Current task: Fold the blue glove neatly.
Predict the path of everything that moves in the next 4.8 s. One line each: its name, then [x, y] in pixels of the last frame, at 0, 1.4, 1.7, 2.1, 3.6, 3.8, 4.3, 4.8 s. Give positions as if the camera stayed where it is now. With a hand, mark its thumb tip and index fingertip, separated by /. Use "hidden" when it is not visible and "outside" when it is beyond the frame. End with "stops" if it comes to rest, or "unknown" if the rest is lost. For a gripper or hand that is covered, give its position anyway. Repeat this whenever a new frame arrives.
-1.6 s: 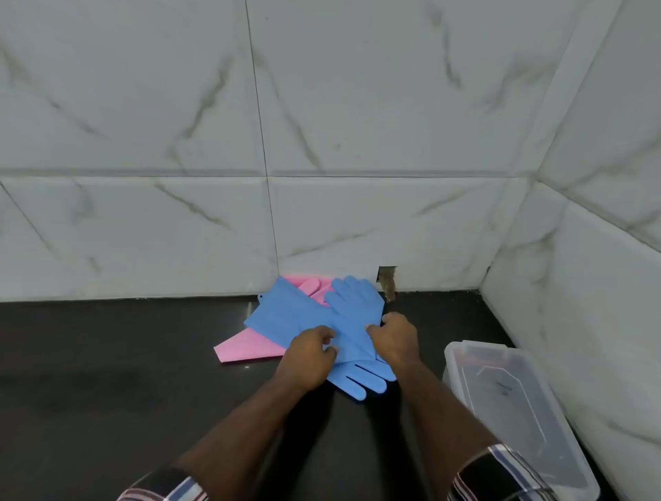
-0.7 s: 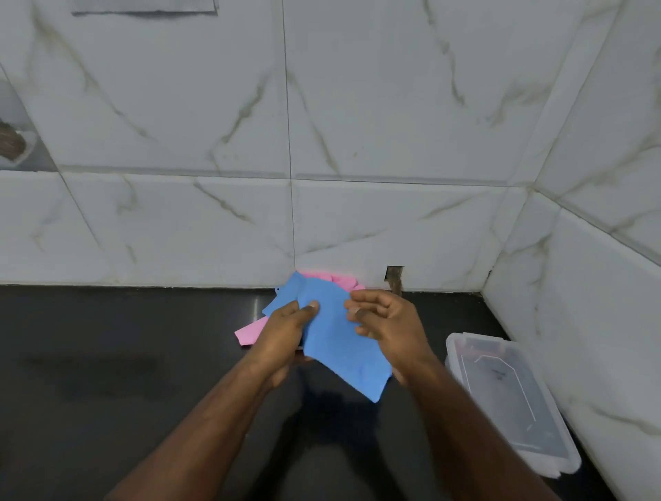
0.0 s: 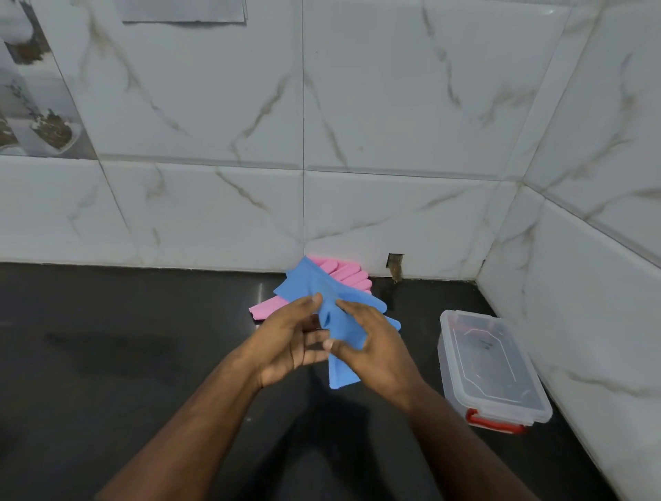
blue rubber glove: [341, 333] [336, 371] [326, 404] [323, 402] [316, 455] stops
blue rubber glove: [328, 290] [328, 290] [328, 290] [328, 290] [328, 290] [328, 290] [328, 290] [315, 332]
left hand: [325, 298]/[339, 305] [302, 324]/[302, 329] [275, 355]/[272, 341] [293, 442]/[299, 418] [285, 481]/[293, 407] [282, 485]/[292, 408] [324, 394]/[322, 372] [304, 334]/[304, 356]
right hand: [328, 338]/[337, 302] [377, 355]/[369, 350] [385, 363]/[385, 346] [356, 446]/[350, 428] [366, 486]/[357, 419] [367, 485]/[359, 416] [362, 376]/[359, 356] [326, 373]/[320, 359]

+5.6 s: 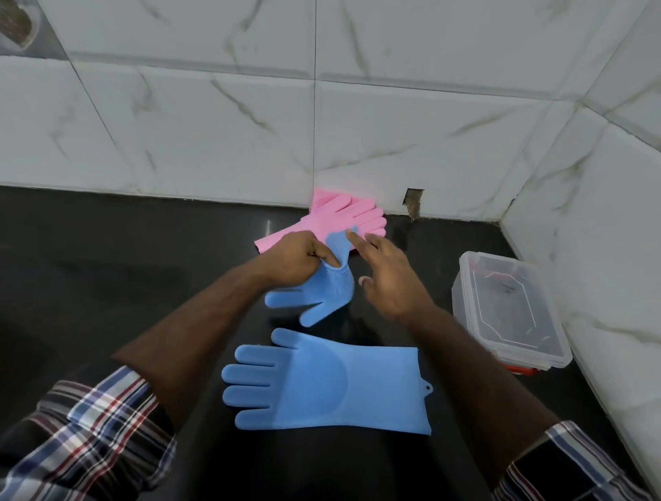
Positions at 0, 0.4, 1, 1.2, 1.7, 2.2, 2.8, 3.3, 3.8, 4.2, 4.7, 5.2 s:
blue rubber glove: [328, 281] [303, 286] [318, 287] [328, 293] [327, 314] [321, 352] [325, 326] [331, 326] [330, 324] [330, 354] [333, 332] [330, 334]
left hand: [304, 259]/[335, 263] [288, 253]/[311, 254] [270, 251]/[266, 250] [275, 264]/[275, 260] [267, 281]/[273, 278] [256, 332]/[250, 326] [259, 313]/[255, 292] [283, 351]/[288, 342] [270, 320]/[274, 321] [243, 334]/[239, 316] [247, 318]/[244, 308] [287, 369]/[289, 355]
right hand: [365, 279]/[353, 234] [346, 302]/[348, 272] [379, 273]/[383, 272] [389, 293]/[390, 291] [420, 331]/[407, 317] [372, 378]/[362, 356] [375, 354]/[371, 337] [391, 349]/[387, 340] [400, 328]/[398, 328] [403, 352]/[407, 328] [399, 300]/[400, 276] [402, 366]/[394, 353]

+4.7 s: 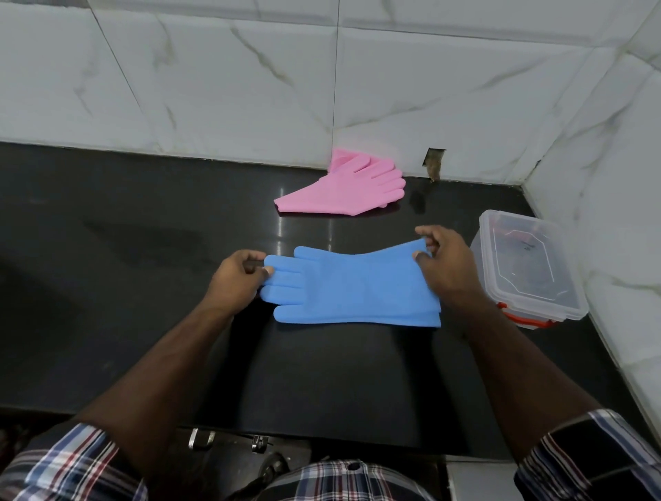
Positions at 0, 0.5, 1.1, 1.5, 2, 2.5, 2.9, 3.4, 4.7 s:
left hand: [270, 268]/[267, 260] [308, 315]/[310, 303] [307, 305]/[312, 301] [307, 305]/[309, 307] [270, 286]/[273, 273] [268, 278]/[271, 274] [270, 274]/[276, 272] [274, 279]/[275, 281] [351, 293]/[340, 259]
right hand: [417, 254]/[419, 230] [418, 317]/[410, 306] [431, 308]/[429, 296] [433, 317]/[425, 308] [423, 293]/[429, 270] [429, 282]/[439, 265] [438, 263]/[443, 264] [438, 263]/[444, 260] [370, 294]/[378, 267]

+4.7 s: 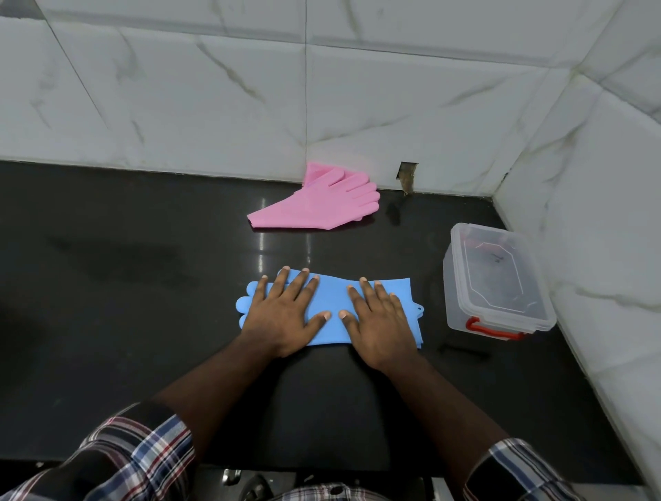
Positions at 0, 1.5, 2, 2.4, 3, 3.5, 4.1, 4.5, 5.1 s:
blue rubber glove: hidden [352, 338] [346, 333] [340, 333] [323, 322] [304, 327] [267, 333] [260, 338] [268, 340]
blue rubber glove: [333, 308] [342, 309] [342, 306] [345, 304] [326, 303] [303, 302] [279, 300] [287, 294] [279, 304]
left hand: [325, 311]/[314, 275] [355, 325]/[346, 279] [354, 320]/[346, 277] [342, 309]/[343, 272] [335, 331]/[330, 284] [332, 329]/[331, 286] [256, 274]/[272, 274] [261, 287]/[270, 287] [248, 299]/[252, 297]
right hand: [344, 311]/[352, 283] [393, 304]/[405, 279] [390, 306]/[393, 262] [388, 303]/[393, 258] [321, 299]/[327, 238] [285, 300]/[293, 241] [265, 307]/[272, 259] [256, 304]/[265, 267] [320, 291]/[327, 272]

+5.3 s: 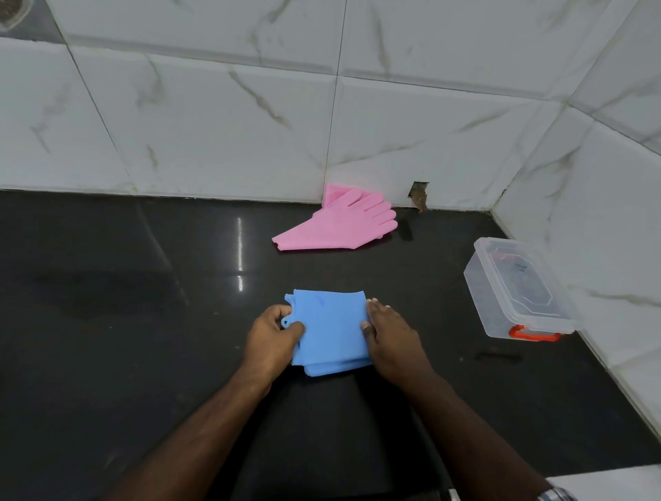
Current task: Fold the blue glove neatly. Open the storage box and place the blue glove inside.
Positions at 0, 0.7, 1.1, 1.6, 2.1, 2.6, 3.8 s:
left hand: [297, 327]/[300, 321] [295, 323]/[295, 317] [287, 323]/[295, 327] [342, 317]/[337, 289] [342, 335]/[329, 310] [341, 332]/[327, 304] [499, 289]/[476, 267]
right hand: [366, 321]/[369, 299] [340, 334]/[357, 305] [351, 325]/[360, 298] [348, 327]/[359, 300] [352, 316]/[352, 290] [352, 319]/[352, 293] [526, 273]/[536, 258]

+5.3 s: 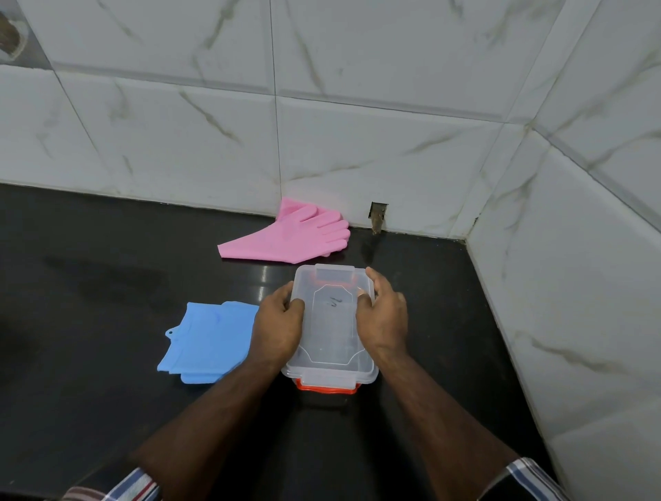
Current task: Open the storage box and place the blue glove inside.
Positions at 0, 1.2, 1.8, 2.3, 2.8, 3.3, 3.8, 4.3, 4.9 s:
blue rubber glove: [207, 377] [207, 377] [207, 377] [207, 377] [207, 377] [207, 377] [211, 374] [179, 329] [168, 308]
blue rubber glove: [214, 340] [214, 340] [214, 340] [214, 340] [214, 340] [214, 340] [222, 344] [188, 319] [184, 290]
clear plastic box lid: [332, 322] [366, 296] [431, 298] [428, 335] stops
left hand: [298, 295]/[304, 284] [338, 252]/[343, 239] [399, 300]/[408, 269] [383, 308]/[396, 290] [288, 277]/[302, 258] [232, 302]/[245, 294] [229, 326]/[241, 312] [206, 343]/[216, 307] [164, 260]/[190, 260]
right hand: [364, 291]/[372, 266] [407, 247]/[427, 227] [441, 332]/[439, 326] [438, 370]/[419, 363] [309, 336]/[302, 328] [221, 366]/[234, 334] [239, 333]/[275, 314] [209, 304]/[234, 289] [206, 264]/[251, 239]

